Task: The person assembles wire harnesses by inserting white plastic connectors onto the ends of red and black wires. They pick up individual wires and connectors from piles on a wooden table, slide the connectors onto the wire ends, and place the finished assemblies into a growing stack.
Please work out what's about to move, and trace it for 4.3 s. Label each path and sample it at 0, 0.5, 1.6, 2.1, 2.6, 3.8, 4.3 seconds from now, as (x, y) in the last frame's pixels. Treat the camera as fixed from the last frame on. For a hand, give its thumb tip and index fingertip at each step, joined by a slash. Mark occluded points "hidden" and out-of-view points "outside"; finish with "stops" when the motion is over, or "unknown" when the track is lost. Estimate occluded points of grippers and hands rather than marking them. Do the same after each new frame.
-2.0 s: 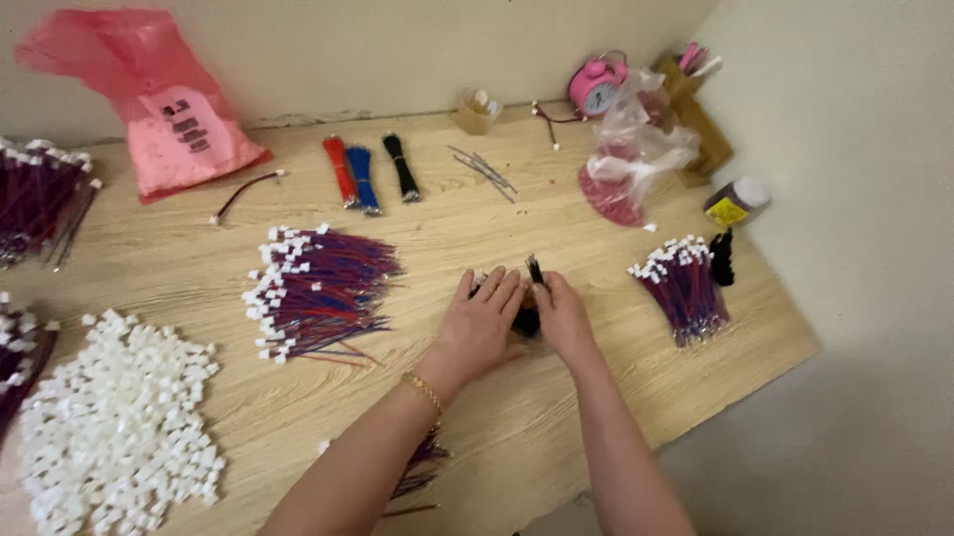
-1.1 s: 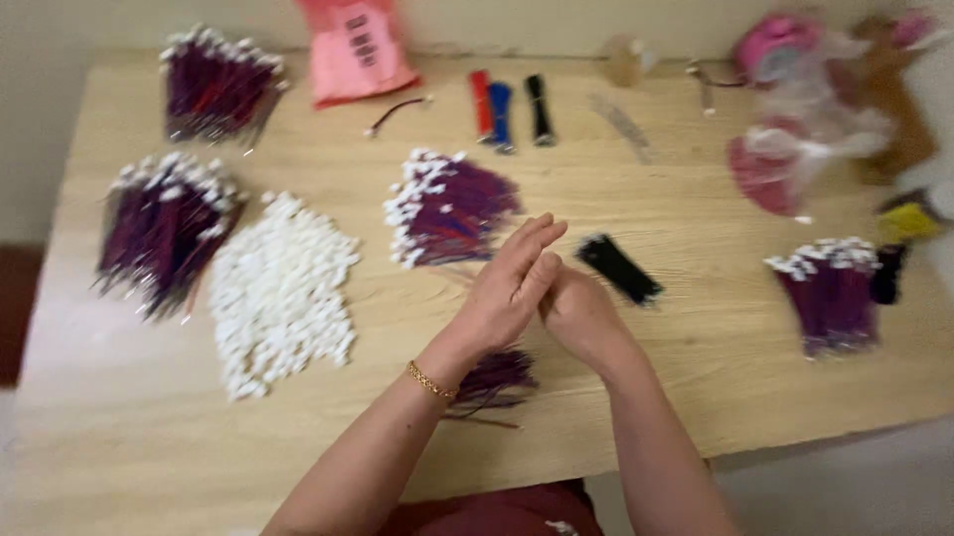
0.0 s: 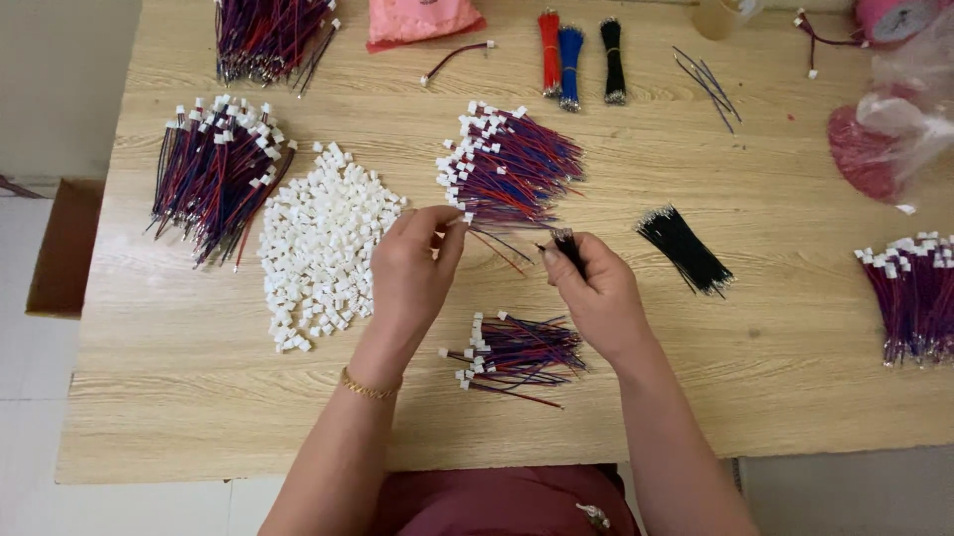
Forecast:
small bunch of black wires: (569, 253) (562, 273) (562, 274) (554, 282) (546, 281) stops
white connector with colored wires: (504, 225) (523, 269) (519, 273) (516, 279) stops
left hand: (459, 227)/(457, 218) (517, 264)/(518, 256) (507, 260)/(515, 267) (502, 258)/(516, 263) (504, 267)/(512, 267) stops
right hand: (551, 254)/(548, 254) (537, 268)/(535, 265) (534, 277)/(535, 274) (530, 278)/(536, 281) stops

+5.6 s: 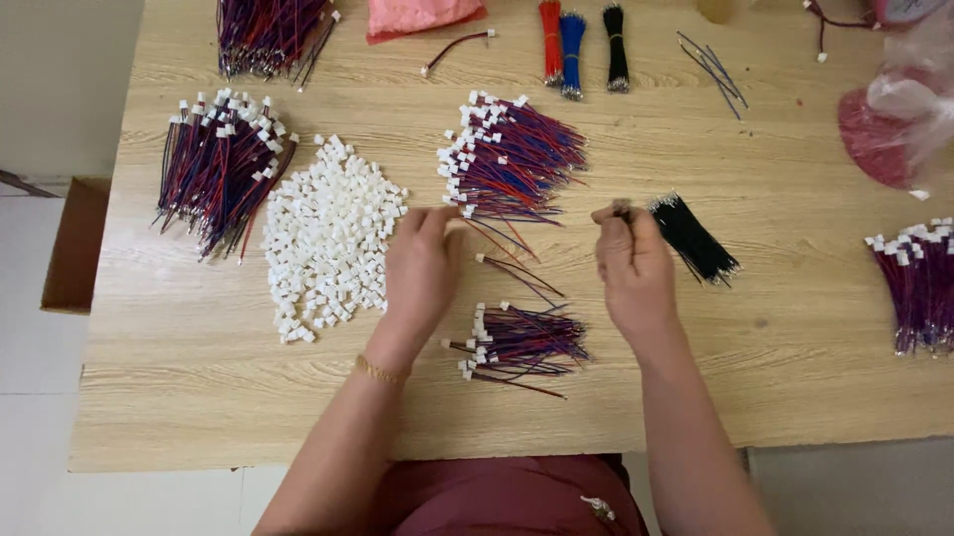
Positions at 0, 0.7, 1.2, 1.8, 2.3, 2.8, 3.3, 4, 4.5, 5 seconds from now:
small bunch of black wires: (623, 219) (512, 282) (535, 269) (547, 268) (548, 269) (547, 268) (547, 265) (550, 250) (583, 242) (563, 258)
white connector with colored wires: (517, 272) (508, 288) (513, 301) hidden hidden hidden hidden hidden hidden hidden
white connector with colored wires: (496, 237) (495, 238) (509, 268) (519, 271) (517, 270) (516, 271) (517, 272) (521, 275) (519, 294) (519, 294)
left hand: (459, 230)/(456, 214) (463, 229)/(463, 219) (503, 276)/(503, 256) (508, 271)/(513, 265) (504, 270)/(512, 257) (504, 272)/(503, 252) (501, 276)/(502, 256) (497, 273)/(500, 258) (475, 227)/(474, 215) (472, 244)/(475, 235)
right hand: (614, 220)/(598, 223) (505, 292)/(508, 282) (521, 269)/(516, 268) (521, 272)/(522, 267) (527, 276)/(533, 275) (526, 265)/(536, 266) (529, 271)/(538, 267) (539, 259)/(531, 265) (567, 245)/(568, 234) (535, 256)/(540, 253)

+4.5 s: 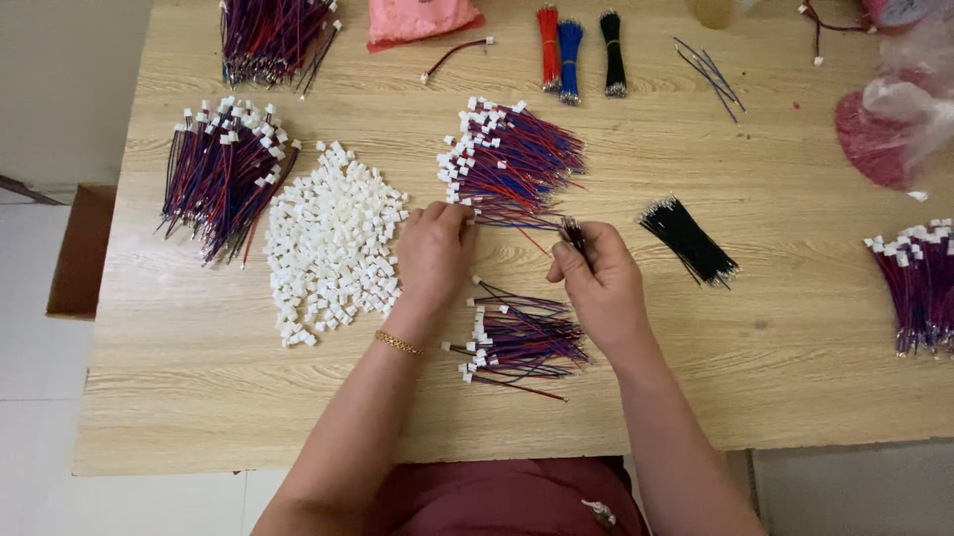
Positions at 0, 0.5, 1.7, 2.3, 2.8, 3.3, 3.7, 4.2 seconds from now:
small bunch of black wires: (577, 243) (557, 258) (534, 267) (537, 269) (538, 270) (537, 268) (535, 269) (597, 220)
white connector with colored wires: (511, 223) (501, 237) (505, 265) (508, 272) (509, 273) (510, 273) (509, 274) (519, 279)
left hand: (472, 230)/(470, 217) (468, 246)/(471, 237) (487, 262)/(500, 253) (484, 264)/(501, 256) (485, 267)/(501, 260) (488, 268)/(501, 258) (491, 267)/(505, 261) (476, 269)/(485, 262)
right hand: (561, 245)/(562, 235) (529, 256)/(534, 254) (523, 268)/(527, 259) (520, 271)/(530, 266) (520, 271)/(529, 266) (520, 271)/(530, 268) (515, 271)/(521, 264) (587, 224)/(569, 234)

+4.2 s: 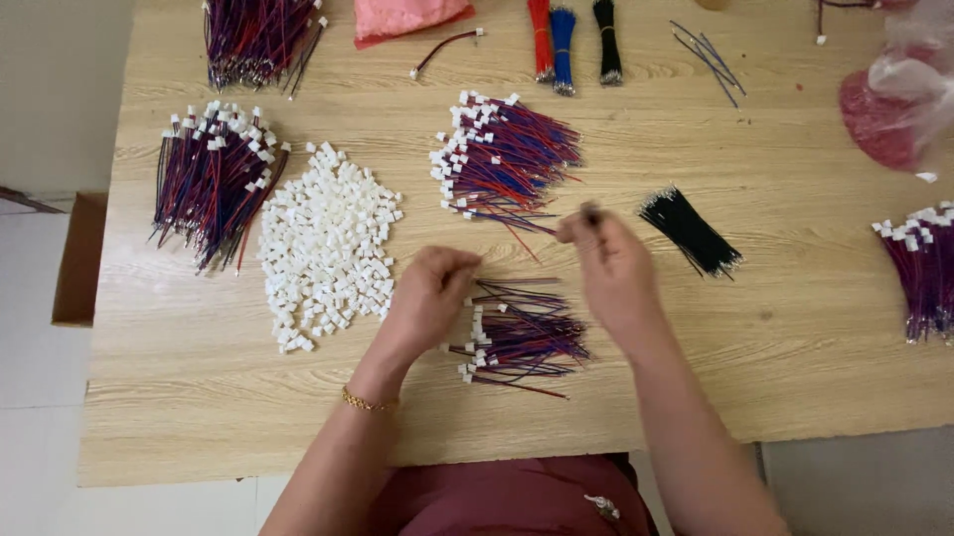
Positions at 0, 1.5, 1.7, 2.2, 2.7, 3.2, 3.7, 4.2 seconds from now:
small bunch of black wires: (592, 219) (555, 258) (556, 263) (561, 257) (570, 260) (557, 264) stops
white connector with colored wires: hidden (539, 266) (538, 286) (541, 294) (534, 290) (527, 290) (535, 291) (540, 290)
left hand: (470, 271)/(480, 263) (519, 250)/(519, 231) (519, 257)/(519, 246) (516, 250)/(520, 249) (502, 251)/(510, 237) (499, 255)/(502, 237) (502, 262)/(505, 242) (507, 261)/(508, 246)
right hand: (581, 223)/(564, 233) (541, 255)/(531, 252) (543, 264)/(533, 261) (544, 252)/(534, 266) (541, 259)/(543, 256) (536, 264)/(543, 258) stops

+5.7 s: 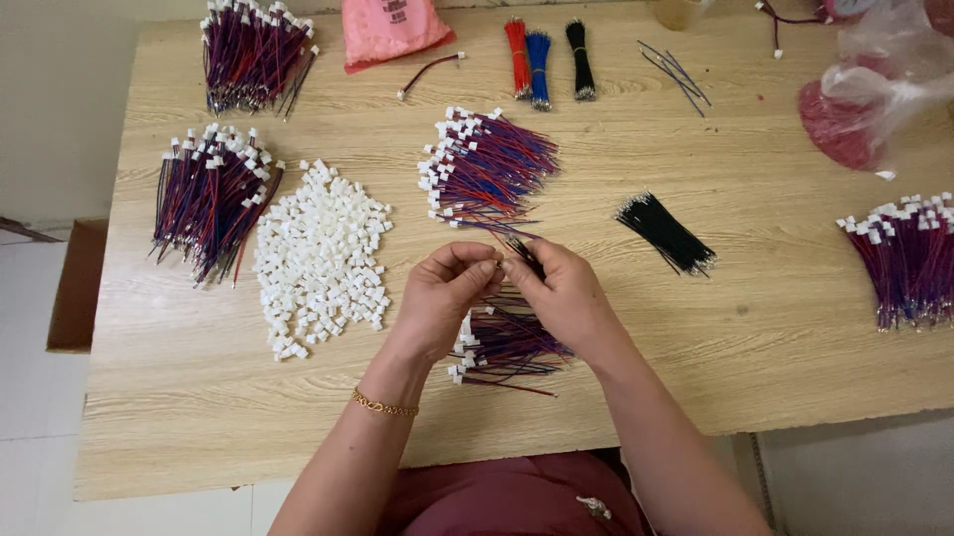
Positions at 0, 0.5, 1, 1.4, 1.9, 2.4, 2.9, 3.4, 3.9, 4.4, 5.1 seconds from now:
small bunch of black wires: (528, 259) (618, 224) (672, 216) (649, 225) (571, 246) (591, 251) (572, 244) (548, 250) (523, 258) (522, 261) (513, 270)
white connector with colored wires: (501, 264) (548, 271) (521, 286) (521, 286) (521, 286) hidden hidden hidden hidden hidden hidden
white connector with colored wires: hidden hidden hidden hidden hidden (496, 228) (487, 219) (486, 218) (486, 260) (487, 266) (491, 274)
left hand: (491, 264)/(491, 252) (493, 280)/(490, 265) (507, 284)/(503, 270) (547, 302)/(557, 304) (525, 290)/(535, 292) (494, 291)/(502, 279) (444, 224)/(448, 204) (438, 232)/(440, 212) (466, 264)/(473, 247) (466, 264)/(476, 251) (478, 273)/(485, 261)
right hand: (506, 261)/(506, 258) (613, 202)/(598, 210) (691, 193)/(661, 192) (676, 190)/(646, 188) (545, 231)/(540, 238) (595, 219)/(585, 221) (554, 234)/(543, 236) (516, 250)/(517, 242) (502, 258)/(505, 250) (497, 266)/(508, 263) (492, 267)/(500, 264)

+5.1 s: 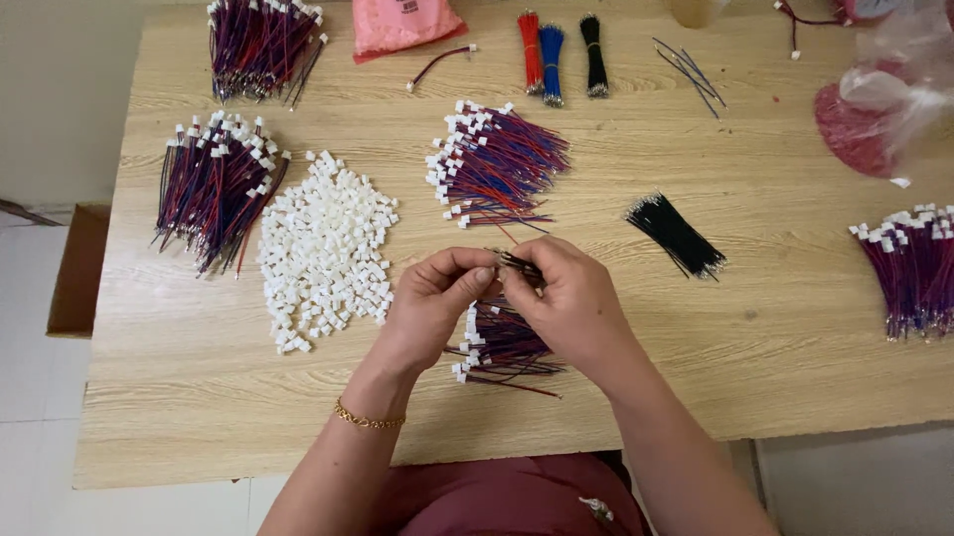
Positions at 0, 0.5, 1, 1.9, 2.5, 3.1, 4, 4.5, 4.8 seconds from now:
small bunch of black wires: (523, 270) (581, 210) (554, 242) (537, 254) (536, 261) (533, 264) (666, 233) (587, 273) (585, 267)
white connector with colored wires: hidden (502, 222) (500, 218) (495, 256) (498, 258) (500, 261) (515, 269) (503, 282) (503, 282)
white connector with colored wires: hidden hidden hidden hidden hidden hidden (581, 288) (579, 291) (567, 275)
left hand: (487, 271)/(494, 259) (463, 251)/(462, 240) (461, 234)/(457, 226) (470, 251)/(482, 241) (480, 252)/(488, 244) (482, 254)/(492, 246) (478, 271)/(481, 259) (464, 264)/(469, 256) (442, 226)/(444, 213)
right hand: (502, 266)/(510, 263) (572, 214)/(561, 216) (540, 247)/(539, 251) (514, 258)/(519, 251) (509, 258)/(518, 254) (508, 260)/(518, 254) (659, 204)/(627, 216) (566, 279)/(595, 288) (562, 281)/(581, 277)

